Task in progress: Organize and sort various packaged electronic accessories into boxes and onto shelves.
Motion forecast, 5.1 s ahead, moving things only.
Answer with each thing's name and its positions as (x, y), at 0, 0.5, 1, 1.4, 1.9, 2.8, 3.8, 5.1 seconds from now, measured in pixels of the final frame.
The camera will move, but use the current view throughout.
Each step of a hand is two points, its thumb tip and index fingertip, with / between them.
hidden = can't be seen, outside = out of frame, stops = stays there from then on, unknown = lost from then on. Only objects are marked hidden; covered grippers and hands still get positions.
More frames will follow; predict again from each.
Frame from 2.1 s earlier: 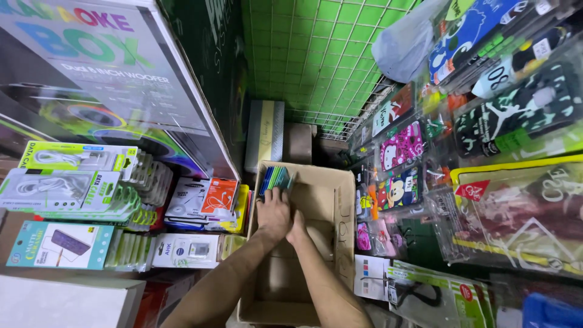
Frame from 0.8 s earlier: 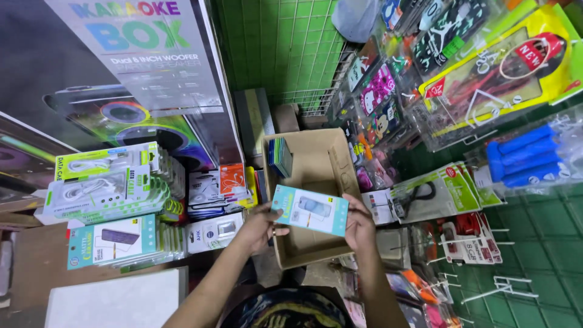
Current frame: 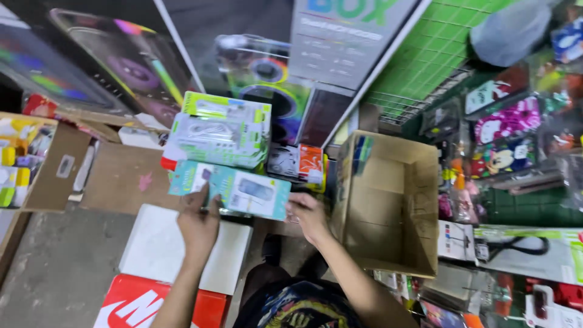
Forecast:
teal screen protector pack: (250, 193) (208, 180) (209, 182) (209, 183) (204, 184) stops
blue screen protector pack: hidden hidden hidden hidden hidden (376, 153) (386, 154) (400, 174)
left hand: (217, 199)/(208, 186) (174, 184)/(163, 173) (173, 181)/(165, 172) (172, 177)/(166, 171) (169, 181)/(153, 169) (381, 175)/(369, 156) (377, 158)/(369, 158) (368, 162)/(368, 151)
right hand: (288, 204)/(286, 197) (240, 186)/(244, 183) (246, 189)/(248, 191) (239, 200)/(242, 203) (258, 198)/(262, 198) (373, 181)/(369, 174) (379, 187)/(377, 183) (427, 193)/(424, 186)

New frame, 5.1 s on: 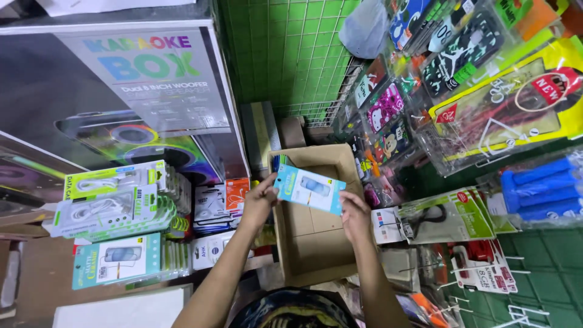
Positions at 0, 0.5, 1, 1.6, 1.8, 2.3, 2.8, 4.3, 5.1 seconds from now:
blue screen protector pack: (310, 190) (285, 212) (166, 248) (126, 258) (129, 258) (126, 258) (126, 257) (111, 268) (111, 268)
teal screen protector pack: hidden hidden hidden hidden hidden hidden hidden (292, 180) (310, 183)
left hand: (275, 188)/(276, 176) (250, 218)/(250, 206) (112, 276)/(103, 263) (81, 280)/(66, 271) (82, 281)/(66, 273) (74, 271)/(76, 266) (72, 272)/(74, 265) (291, 186)/(277, 165) (297, 187)/(311, 163)
right hand: (343, 198)/(341, 191) (321, 223)/(319, 214) (206, 250)/(206, 240) (160, 256)/(164, 248) (168, 255)/(173, 246) (164, 285)/(156, 276) (167, 282)/(161, 275) (313, 245)/(313, 239) (320, 235)/(318, 231)

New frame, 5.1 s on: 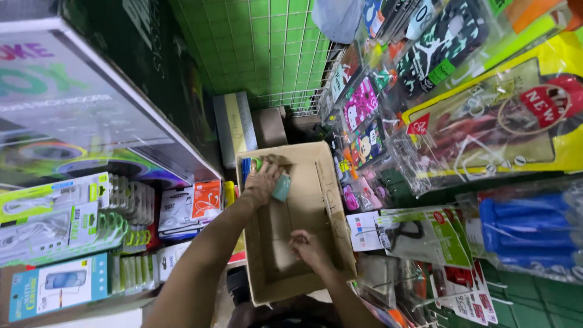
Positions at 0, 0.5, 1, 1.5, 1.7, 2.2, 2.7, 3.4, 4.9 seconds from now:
teal screen protector pack: (281, 186) (281, 186) (289, 201) (280, 216) (277, 219) (202, 268) (74, 289) (62, 285) (53, 293)
left hand: (266, 191)/(282, 164) (268, 196)/(276, 166) (273, 213)/(274, 191) (250, 197)/(256, 201) (250, 215)/(255, 207) (161, 270)/(158, 254) (21, 301)/(15, 289) (17, 292)/(4, 285) (140, 268)/(137, 254)
right hand: (292, 240)/(290, 235) (292, 231)/(297, 218) (301, 208)/(302, 197) (305, 212)/(312, 195) (309, 217)/(309, 206) (244, 262)/(243, 251) (118, 278)/(126, 265) (105, 272)/(116, 262) (227, 237)/(226, 235)

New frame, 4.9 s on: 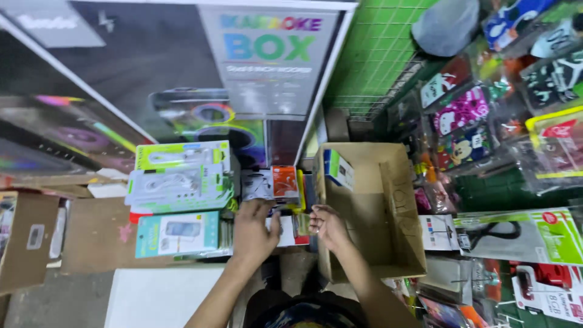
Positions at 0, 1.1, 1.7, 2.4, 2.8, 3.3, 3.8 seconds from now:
green and white screen protector pack: (341, 170) (336, 164) (339, 165) (327, 191) (339, 187) (331, 200) (311, 216)
left hand: (275, 215)/(272, 203) (339, 171)/(328, 164) (343, 172)/(336, 165) (311, 178)/(309, 180) (304, 178)/(306, 181) (296, 194)/(296, 179) (274, 221)/(273, 205)
right hand: (317, 209)/(315, 207) (336, 179)/(336, 174) (332, 180)/(330, 176) (342, 194)/(339, 196) (368, 194)/(369, 190) (362, 215)/(366, 205) (345, 222)/(345, 220)

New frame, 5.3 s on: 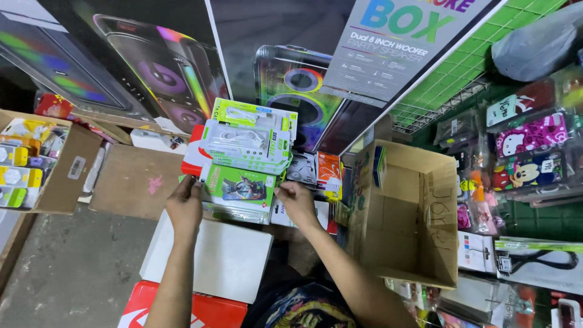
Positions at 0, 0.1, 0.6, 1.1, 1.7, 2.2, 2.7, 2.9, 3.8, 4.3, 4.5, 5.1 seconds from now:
green and white screen protector pack: (382, 164) (382, 164) (382, 164) (382, 164) (382, 164) (382, 164) (382, 164) (382, 164) (382, 156) (378, 168) (383, 176) (406, 175)
left hand: (198, 183)/(193, 174) (194, 177)/(194, 171) (200, 174)/(205, 171) (199, 172)/(200, 168) (269, 185)/(264, 168) unknown
right hand: (276, 190)/(279, 186) (275, 194)/(284, 182) (262, 195)/(271, 181) (265, 194)/(275, 182) (320, 200)/(317, 194) (386, 167)/(385, 170) (408, 162)/(407, 161) (409, 157)/(409, 154) (378, 164)/(373, 167) (385, 176)/(377, 178) (390, 185)/(383, 185) (443, 191)/(444, 182)

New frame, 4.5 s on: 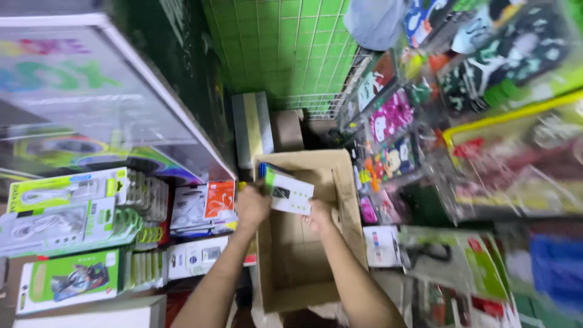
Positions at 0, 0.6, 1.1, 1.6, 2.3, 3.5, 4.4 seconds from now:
green and white screen protector pack: (290, 192) (274, 206) (256, 223) (148, 265) (89, 275) (82, 272) (70, 284)
left hand: (267, 191)/(262, 183) (228, 211)/(233, 199) (203, 227)/(208, 214) (85, 283)/(81, 269) (45, 286)/(28, 275) (35, 286)/(22, 278) (18, 300)/(24, 282)
right hand: (307, 195)/(302, 196) (315, 215)/(316, 203) (301, 229)/(300, 222) (198, 257)/(199, 247) (117, 274)/(126, 256) (117, 268)/(121, 253) (103, 295)/(85, 298)

